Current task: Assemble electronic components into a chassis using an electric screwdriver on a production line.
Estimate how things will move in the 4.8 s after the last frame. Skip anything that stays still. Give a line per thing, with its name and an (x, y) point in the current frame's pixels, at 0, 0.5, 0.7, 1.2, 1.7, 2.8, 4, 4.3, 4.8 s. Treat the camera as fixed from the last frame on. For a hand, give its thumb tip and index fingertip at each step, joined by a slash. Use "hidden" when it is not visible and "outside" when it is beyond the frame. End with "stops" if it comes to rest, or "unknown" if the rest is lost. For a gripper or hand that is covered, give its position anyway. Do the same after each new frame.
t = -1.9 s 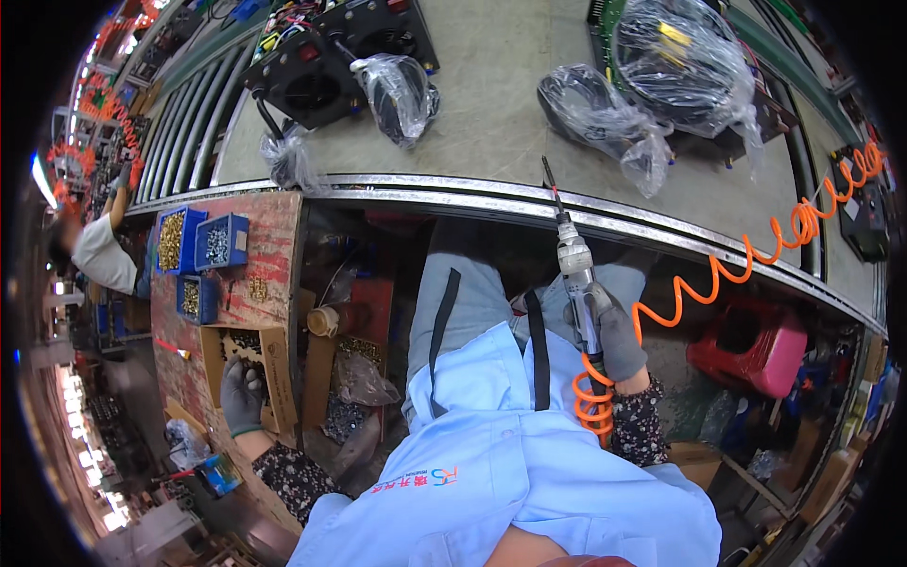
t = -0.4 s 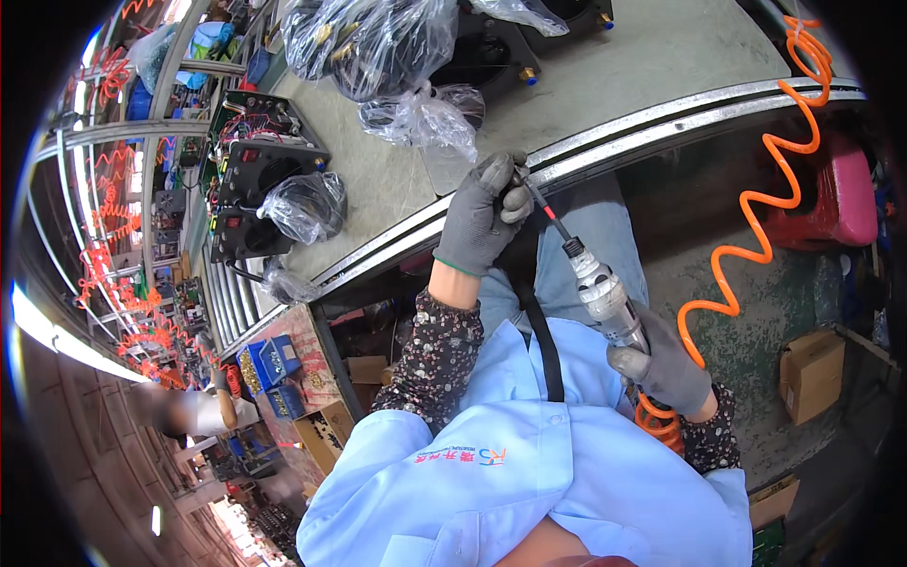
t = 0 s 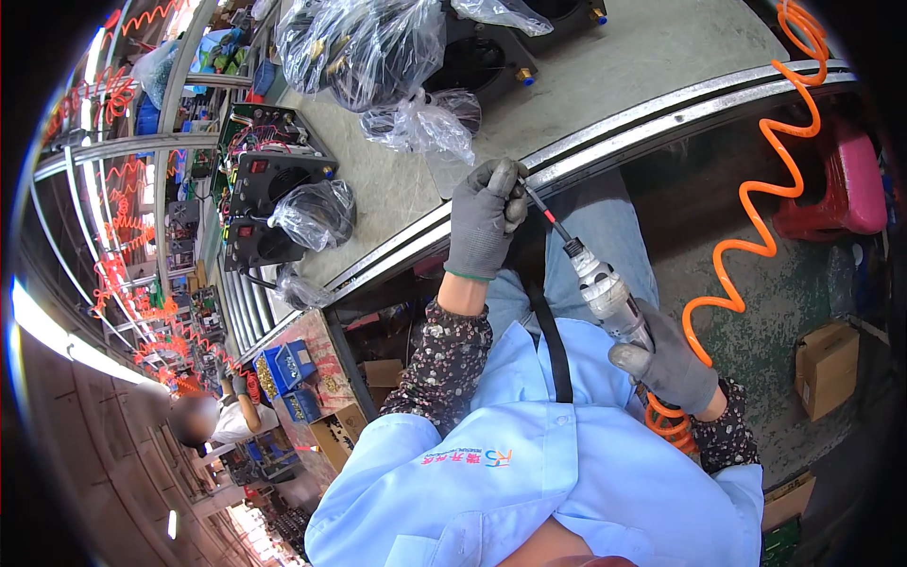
silver pneumatic screwdriver with orange coiled hose: (607, 298) (608, 280) (573, 251) (512, 228) (512, 229) (513, 225) (515, 222) stops
left hand: (506, 164)/(523, 174) (497, 148)/(515, 141) (488, 146)/(500, 143) (453, 154)/(468, 164) (449, 157)/(462, 140) (446, 158)/(461, 158) (449, 157)/(457, 137) stops
right hand: (610, 356)/(614, 322) (630, 323)/(609, 331) (579, 288)/(571, 294) (501, 255)/(509, 266) (497, 258)/(508, 261) (499, 261)/(512, 262) (506, 262)/(512, 257) (507, 261)/(512, 256) (514, 240)/(512, 257)

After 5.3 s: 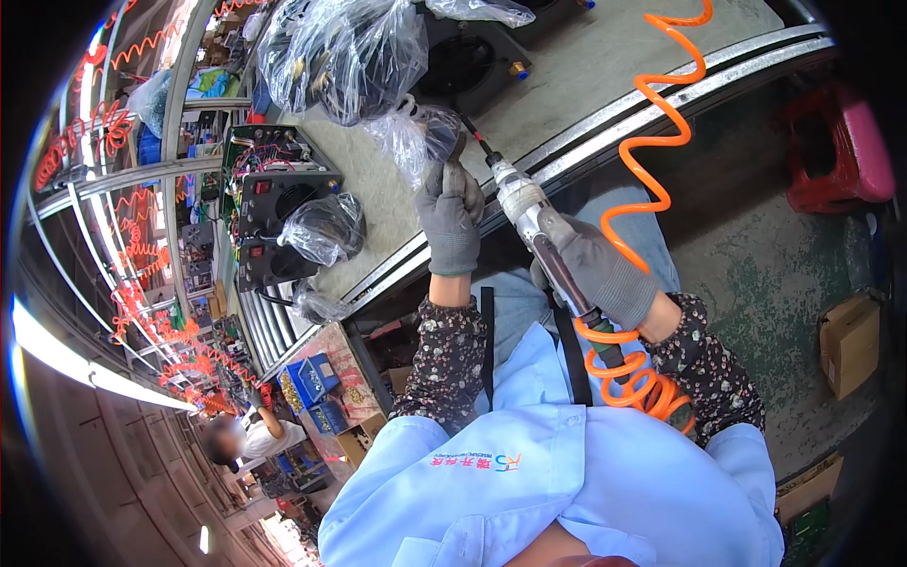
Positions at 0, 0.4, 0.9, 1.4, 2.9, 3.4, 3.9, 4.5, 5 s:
silver pneumatic screwdriver with orange coiled hose: (530, 213) (521, 217) (521, 212) (578, 229) (613, 270) (601, 262) (596, 257) (602, 188) (595, 179)
left hand: (452, 161)/(460, 140) (453, 162)/(464, 145) (452, 160)/(467, 160) (469, 153)/(487, 138) (484, 114)/(515, 130) (493, 100)/(531, 116) (483, 107)/(521, 114) (488, 120)/(506, 114) (483, 128)/(501, 120)
right hand: (543, 220)/(531, 249) (507, 245)/(521, 246) (499, 239)/(522, 236) (560, 296)/(570, 250) (603, 347)/(610, 289) (590, 340)/(600, 282) (602, 320)/(590, 291) (601, 243)/(598, 209) (595, 230)/(595, 205)

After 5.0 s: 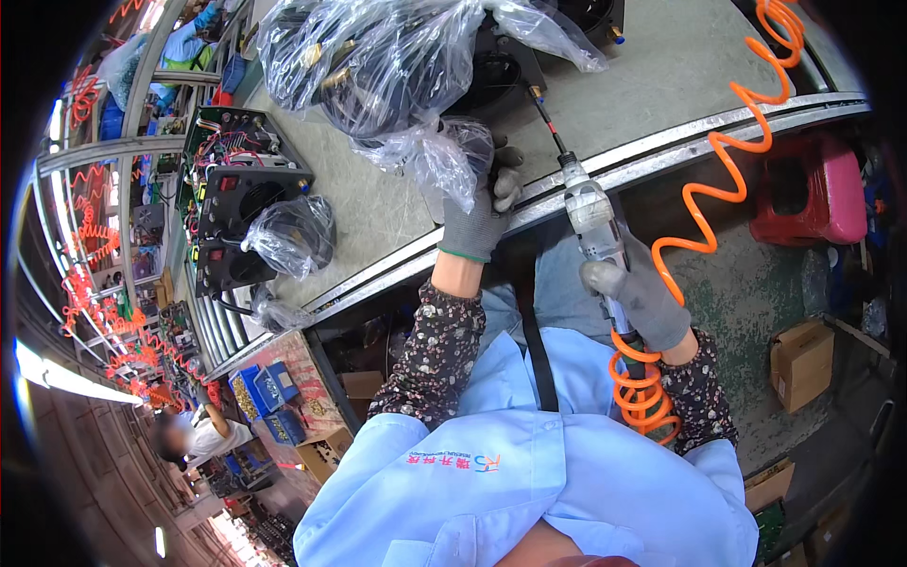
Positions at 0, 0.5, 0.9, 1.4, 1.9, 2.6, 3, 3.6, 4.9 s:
silver pneumatic screwdriver with orange coiled hose: (592, 218) (598, 248) (588, 282) (604, 303) (592, 293) (606, 316) (604, 320) (526, 253) (500, 246)
left hand: (481, 146)/(499, 140) (490, 138)/(502, 136) (494, 141)/(506, 151) (509, 162)/(509, 173) (498, 146)/(526, 166) (512, 172)/(525, 196) (525, 197)/(527, 197) (432, 192)/(431, 219) (418, 193)/(440, 166)
right hand: (590, 271)/(586, 241) (589, 310)/(592, 268) (583, 351)/(589, 293) (611, 371)/(596, 319) (593, 367)/(584, 308) (612, 386)/(598, 331) (610, 384)/(594, 334) (523, 321)/(523, 283) (500, 304)/(481, 293)

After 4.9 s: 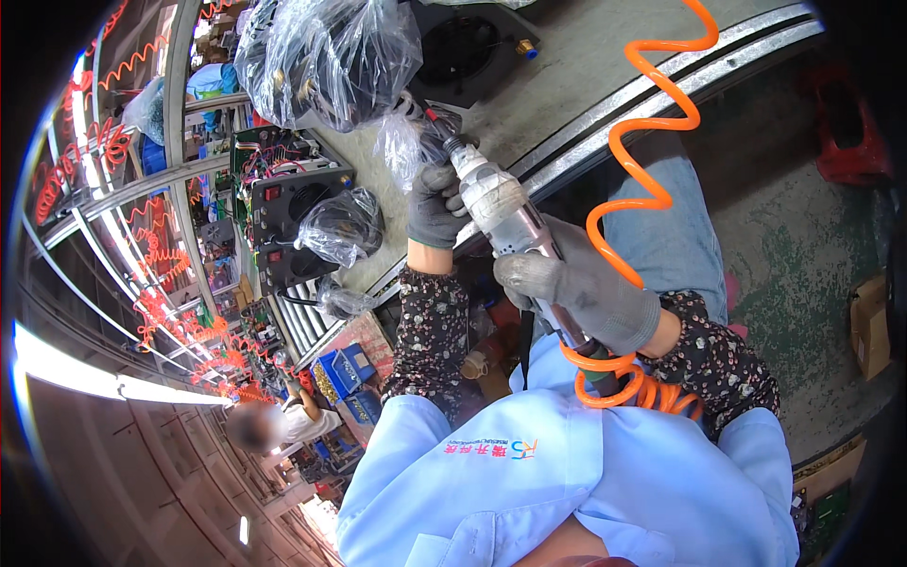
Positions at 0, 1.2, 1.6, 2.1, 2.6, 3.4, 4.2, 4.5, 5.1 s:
silver pneumatic screwdriver with orange coiled hose: (503, 213) (673, 205) (670, 216) (691, 244) (685, 240) (614, 132) (615, 119) (616, 113) (660, 192)
left hand: (443, 171)/(464, 141) (538, 34)/(573, 45) (555, 59)/(562, 66) (575, 111)/(571, 112) (576, 107)/(569, 105) (519, 91)/(536, 80) (519, 89)/(540, 87) (514, 88)/(540, 85) (520, 54)/(545, 53)
right hand: (504, 273)/(496, 263) (668, 287)/(670, 233) (669, 299)/(672, 233) (709, 322)/(686, 273) (688, 319)/(683, 255) (607, 181)/(607, 149) (610, 170)/(610, 150) (612, 155)/(613, 144) (661, 269)/(666, 211)

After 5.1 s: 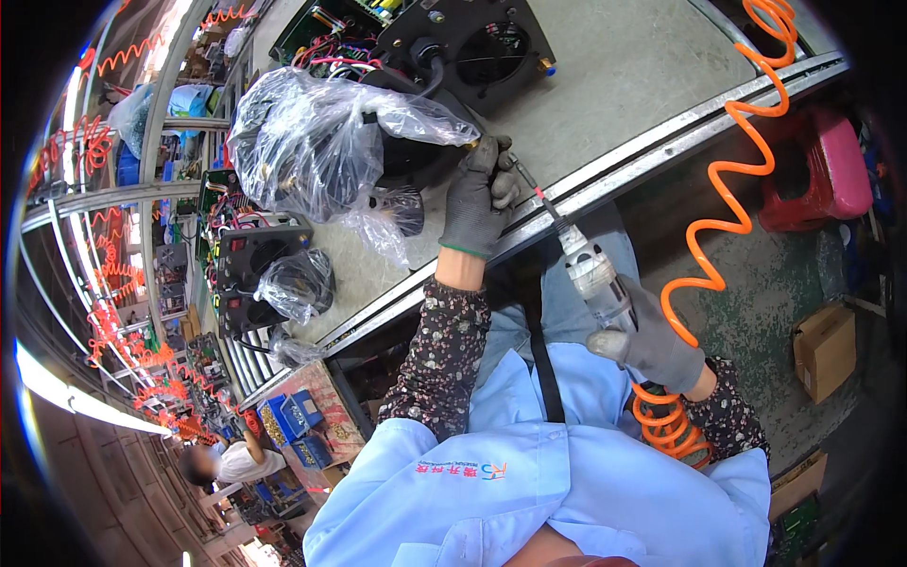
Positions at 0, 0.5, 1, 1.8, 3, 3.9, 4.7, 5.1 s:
silver pneumatic screwdriver with orange coiled hose: (592, 275) (601, 282) (616, 192) (622, 160) (610, 266) (601, 266) (598, 277) (596, 285)
left hand: (484, 142)/(506, 141) (502, 149)/(513, 157) (510, 165)/(525, 145) (496, 163)/(517, 160) (492, 126)/(508, 137) (473, 124)/(506, 121) (473, 138)/(507, 142) (479, 137)/(508, 147)
right hand: (588, 341)/(597, 289) (600, 351)/(603, 287) (610, 245)/(607, 209) (614, 202)/(614, 190) (612, 356)/(608, 274) (604, 354)/(596, 275) (599, 358)/(600, 301) (617, 354)/(591, 325)

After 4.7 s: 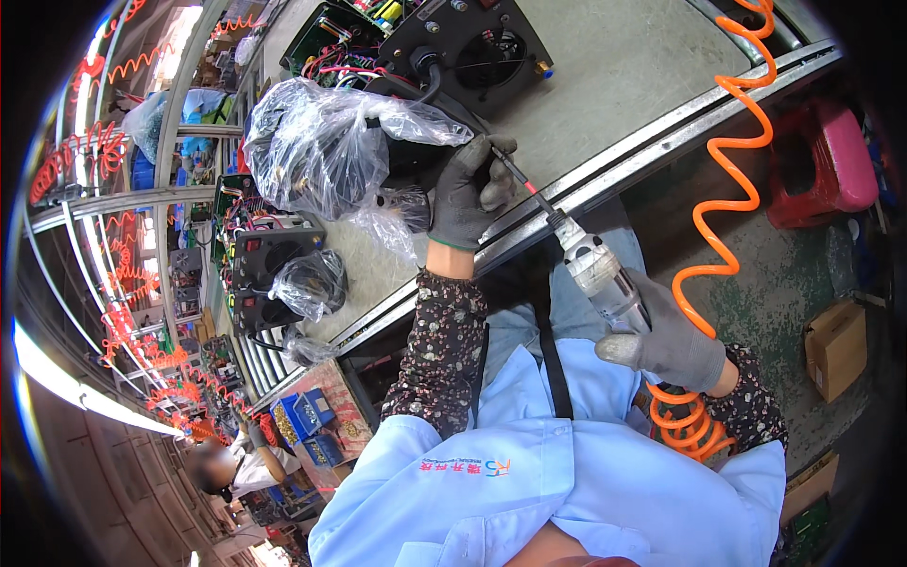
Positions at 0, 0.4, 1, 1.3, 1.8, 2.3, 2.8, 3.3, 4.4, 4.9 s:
silver pneumatic screwdriver with orange coiled hose: (597, 271) (593, 278) (539, 200) (538, 201) (541, 196) (545, 194) (584, 229) (541, 240) (542, 234) (536, 233)
left hand: (473, 140)/(506, 143) (479, 139)/(507, 148) (473, 165)/(503, 165) (480, 170)/(509, 168) (479, 175)/(485, 198) (538, 267)/(562, 274) (620, 345)/(629, 327) (591, 335)/(607, 331) (595, 340)/(603, 326) (571, 325)/(587, 324)
right hand: (598, 350)/(599, 295) (614, 345)/(591, 318) (533, 267)/(530, 233) (534, 270)/(525, 240) (538, 262)/(526, 227) (546, 255)/(539, 246) (598, 285)/(589, 271) (557, 295)/(551, 274) (533, 294)/(555, 264) (523, 292)/(548, 261)

